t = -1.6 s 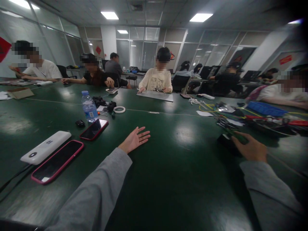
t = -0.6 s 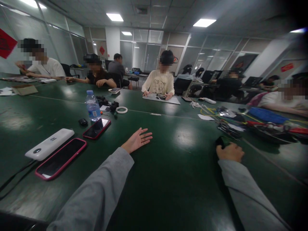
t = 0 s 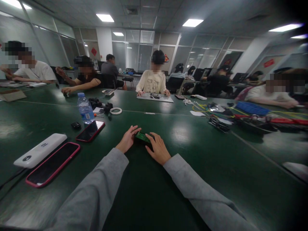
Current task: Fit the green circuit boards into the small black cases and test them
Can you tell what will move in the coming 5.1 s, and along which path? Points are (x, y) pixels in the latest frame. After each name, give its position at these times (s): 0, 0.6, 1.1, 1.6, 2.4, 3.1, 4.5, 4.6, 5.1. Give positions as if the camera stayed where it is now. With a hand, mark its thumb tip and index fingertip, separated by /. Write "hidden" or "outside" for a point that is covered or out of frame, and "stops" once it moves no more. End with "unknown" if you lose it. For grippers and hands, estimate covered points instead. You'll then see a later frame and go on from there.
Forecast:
green circuit board: (142, 137) (150, 136) (151, 142) (149, 140) stops
small black case: (142, 140) (150, 138) (151, 144) (148, 142) stops
left hand: (134, 126)/(139, 126) (140, 130)/(142, 133) (146, 136)/(147, 140) (141, 132)/(143, 134) (143, 135)/(143, 135) stops
right hand: (148, 146)/(146, 135) (157, 140)/(160, 131) (156, 136)/(155, 135) (148, 149)/(150, 134) (147, 150)/(149, 134) (150, 147)/(149, 137) stops

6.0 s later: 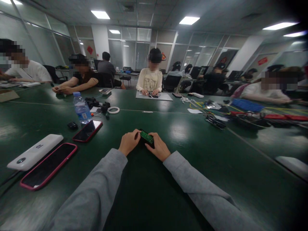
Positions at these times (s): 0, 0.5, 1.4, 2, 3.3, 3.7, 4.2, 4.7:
green circuit board: (147, 137) (145, 135) (147, 135) (148, 136) hidden hidden (140, 137) (140, 138)
left hand: (140, 134)/(141, 133) (140, 134)/(140, 133) (140, 134)/(140, 132) (140, 134)/(140, 132) (142, 131)/(147, 134) (139, 130)/(147, 132) (133, 128)/(144, 131) (132, 127)/(145, 130)
right hand: (148, 144)/(148, 135) (148, 143)/(145, 137) (149, 142)/(148, 133) (149, 142)/(149, 132) (146, 142)/(151, 130) (146, 143)/(150, 133) (151, 140)/(153, 131) (157, 135)/(155, 128)

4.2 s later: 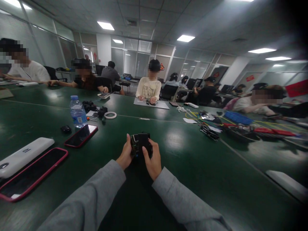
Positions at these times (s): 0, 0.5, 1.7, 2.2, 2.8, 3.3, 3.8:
green circuit board: (135, 144) (135, 145) (128, 142) (126, 142) (128, 142) (128, 139) (134, 140)
small black case: (144, 145) (145, 146) (220, 151) (217, 152) (214, 156) stops
left hand: (129, 136)/(139, 139) (128, 134)/(140, 138) (124, 132)/(135, 133) (123, 132)/(134, 133) (124, 132)/(136, 134) (122, 133)/(133, 133) (126, 132)/(134, 132)
right hand: (145, 148)/(148, 140) (152, 143)/(150, 136) (214, 153)/(228, 152) (215, 153)/(226, 153) (188, 147)/(197, 140) (123, 157)/(119, 144) (134, 147)/(137, 135)

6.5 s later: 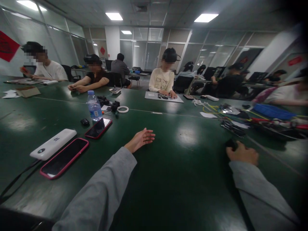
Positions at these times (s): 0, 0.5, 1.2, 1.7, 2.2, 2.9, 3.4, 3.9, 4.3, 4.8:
green circuit board: (207, 143) (158, 138) (157, 141) (157, 140) (156, 140) (156, 137) (155, 139) (156, 138) (158, 138) (159, 141)
small black case: (202, 147) (159, 141) (159, 142) (159, 142) (158, 143) (156, 141) (157, 138) (158, 137) (160, 137) (161, 139)
left hand: (147, 128)/(153, 132) (150, 131)/(150, 128) (155, 138)/(155, 132) (154, 138)/(155, 133) (153, 137)/(156, 134) (146, 126)/(153, 131) (153, 138)/(155, 134) (155, 141)/(155, 136) (157, 142)/(155, 137) (158, 141)/(155, 138)

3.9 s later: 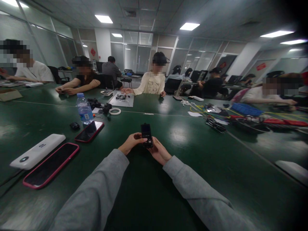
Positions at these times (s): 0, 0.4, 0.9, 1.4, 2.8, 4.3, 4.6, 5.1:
small black case: (147, 136) (149, 136) (150, 137) (147, 140) (145, 139) (155, 133) (153, 135) (153, 137)
left hand: (146, 140)/(146, 136) (147, 141)/(146, 137) (148, 141)/(145, 138) (137, 129)/(151, 134) (137, 129)/(148, 135) (135, 129)/(146, 133) (137, 129)/(146, 133) (138, 130)/(148, 134)
right hand: (153, 138)/(150, 138) (151, 141)/(148, 139) (151, 140)/(149, 139) (149, 142)/(146, 140) (146, 145)/(145, 137) (156, 140)/(159, 130) (159, 137)/(156, 131) (153, 140)/(155, 131)

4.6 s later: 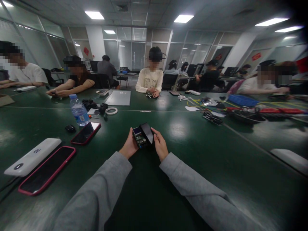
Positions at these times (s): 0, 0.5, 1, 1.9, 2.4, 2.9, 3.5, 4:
green circuit board: (140, 137) (140, 137) (140, 138) (138, 136) (130, 133) (129, 132) (128, 130) (143, 129)
small black case: (148, 133) (148, 135) (152, 132) (177, 129) (200, 134) (232, 143) stops
left hand: (133, 128)/(143, 131) (135, 128)/(144, 132) (133, 128)/(143, 132) (130, 127)/(140, 130) (123, 125)/(132, 127) unknown
right hand: (155, 134)/(152, 128) (149, 138)/(151, 129) (150, 138)/(155, 131) (179, 131)/(185, 124) unknown

